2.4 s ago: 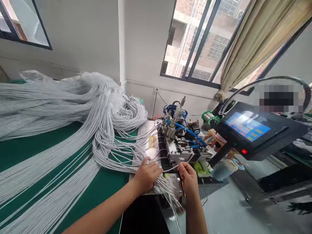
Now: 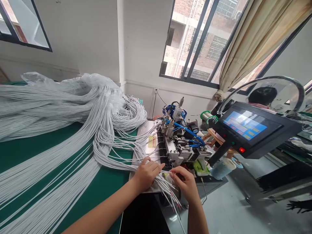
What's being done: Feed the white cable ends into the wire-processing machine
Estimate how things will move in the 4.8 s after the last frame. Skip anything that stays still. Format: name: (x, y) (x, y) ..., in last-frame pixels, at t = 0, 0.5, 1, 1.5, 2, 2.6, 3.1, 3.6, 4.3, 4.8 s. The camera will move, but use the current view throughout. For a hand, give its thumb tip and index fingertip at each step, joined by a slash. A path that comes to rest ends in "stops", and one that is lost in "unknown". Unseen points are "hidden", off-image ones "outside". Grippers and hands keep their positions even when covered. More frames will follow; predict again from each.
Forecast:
white cable: (166, 172) (168, 165) (168, 167) (169, 170) (169, 168) (167, 165) (167, 166) (164, 157) stops
left hand: (157, 169)/(165, 165) (155, 166)/(161, 164) (155, 168)/(159, 171) (153, 171)/(161, 169) (154, 170)/(163, 168) (153, 171)/(160, 167) (153, 171)/(161, 166) (152, 170)/(160, 163) (154, 167)/(161, 162) (155, 168)/(161, 167)

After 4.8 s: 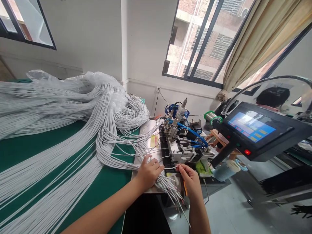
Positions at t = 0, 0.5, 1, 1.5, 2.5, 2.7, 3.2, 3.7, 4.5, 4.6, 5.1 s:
white cable: (171, 168) (172, 166) (173, 165) (169, 160) (169, 160) (169, 160) (169, 160) hidden hidden hidden hidden
white cable: hidden hidden hidden hidden (172, 167) (172, 168) (172, 169) (171, 167) (169, 167) (169, 167) (167, 158)
right hand: (179, 166)/(176, 166) (178, 166)/(178, 169) (177, 166)/(179, 171) (181, 170)/(180, 176) (181, 167)/(180, 171) (181, 167)/(180, 171) (180, 164)/(179, 168) (177, 165)/(178, 171) (177, 166)/(178, 172) (178, 166)/(178, 172) (172, 177)/(171, 176)

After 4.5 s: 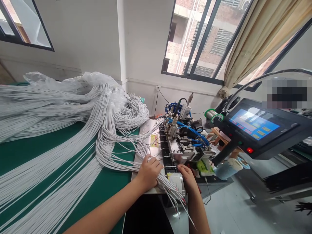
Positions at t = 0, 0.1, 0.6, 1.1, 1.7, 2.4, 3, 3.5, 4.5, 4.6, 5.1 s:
white cable: (170, 167) (169, 167) (167, 157) (167, 157) hidden hidden hidden hidden hidden hidden hidden
white cable: hidden hidden hidden (168, 171) (174, 168) (174, 169) (173, 170) (173, 170) (171, 167) (170, 167) (167, 157)
left hand: (158, 173)/(161, 170) (158, 172)/(160, 170) (159, 170)/(163, 169) (158, 170)/(164, 169) (159, 166)/(163, 168) (157, 173)/(166, 170) (159, 173)/(163, 174) (158, 173)/(166, 170) (156, 173)/(165, 167) stops
right hand: (178, 166)/(179, 172) (179, 166)/(179, 172) (173, 177)/(171, 176) (172, 169)/(171, 173) (187, 168)/(186, 170) (183, 165)/(182, 169) (181, 166)/(181, 170) (180, 165)/(179, 169) (178, 166)/(179, 171) (178, 166)/(179, 171) (184, 181)/(184, 187)

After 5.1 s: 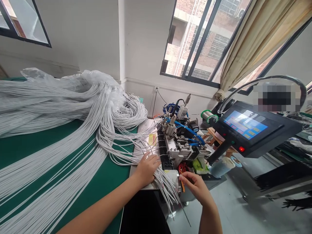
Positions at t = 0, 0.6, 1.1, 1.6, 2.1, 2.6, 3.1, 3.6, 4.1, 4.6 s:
white cable: hidden (172, 171) (171, 166) (170, 167) (169, 165) (168, 164) (168, 164) (164, 155) hidden hidden
white cable: hidden hidden hidden hidden hidden hidden hidden (170, 176) (172, 165) (170, 168)
left hand: (154, 172)/(161, 165) (160, 173)/(167, 171) (161, 167)/(162, 167) (159, 170)/(160, 172) (159, 169)/(164, 166) (157, 167)/(163, 165) (156, 171)/(162, 165) (157, 166)/(162, 166) (159, 167)/(165, 164) (160, 166)/(160, 170)
right hand: (180, 177)/(180, 183) (178, 172)/(178, 178) (180, 165)/(180, 169) (179, 162)/(178, 168) (175, 163)/(176, 168) (175, 164)/(177, 168) (177, 164)/(178, 171) (179, 181)/(179, 186) (180, 166)/(179, 169) (179, 166)/(178, 169)

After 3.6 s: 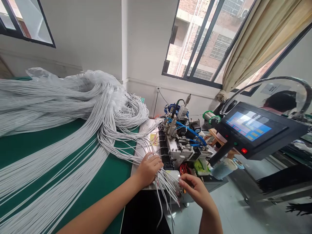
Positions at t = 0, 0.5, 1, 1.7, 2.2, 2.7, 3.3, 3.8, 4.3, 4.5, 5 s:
white cable: (172, 177) (173, 165) (172, 168) (171, 168) (170, 164) (169, 164) (166, 155) hidden hidden hidden hidden
white cable: hidden hidden hidden hidden hidden hidden hidden (161, 180) (169, 167) (171, 166) (172, 163)
right hand: (180, 181)/(180, 186) (182, 166)/(180, 169) (180, 166)/(180, 170) (179, 163)/(178, 167) (176, 163)/(177, 168) (176, 164)/(177, 169) (180, 167)/(180, 173) (160, 185)/(164, 182) (174, 165)/(173, 168) (177, 164)/(177, 166) (180, 162)/(178, 165)

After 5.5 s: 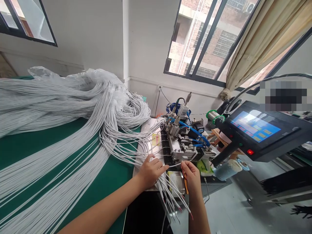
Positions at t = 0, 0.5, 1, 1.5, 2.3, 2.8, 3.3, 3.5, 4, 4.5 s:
white cable: (175, 166) (172, 165) (171, 166) (168, 156) hidden hidden hidden hidden hidden hidden
left hand: (162, 168)/(167, 167) (160, 168)/(166, 166) (160, 169)/(165, 168) (164, 172)/(169, 173) (167, 174)/(168, 172) (164, 169)/(168, 168) (160, 168)/(169, 165) (159, 168)/(168, 165) (160, 169)/(167, 166) (160, 169)/(164, 168)
right hand: (182, 162)/(181, 166) (178, 164)/(180, 169) (179, 165)/(179, 170) (185, 169)/(185, 176) (187, 169)/(184, 166) (185, 167)/(181, 166) (180, 166)/(179, 167) (180, 165)/(179, 168) (178, 164)/(180, 169) (181, 167)/(181, 173)

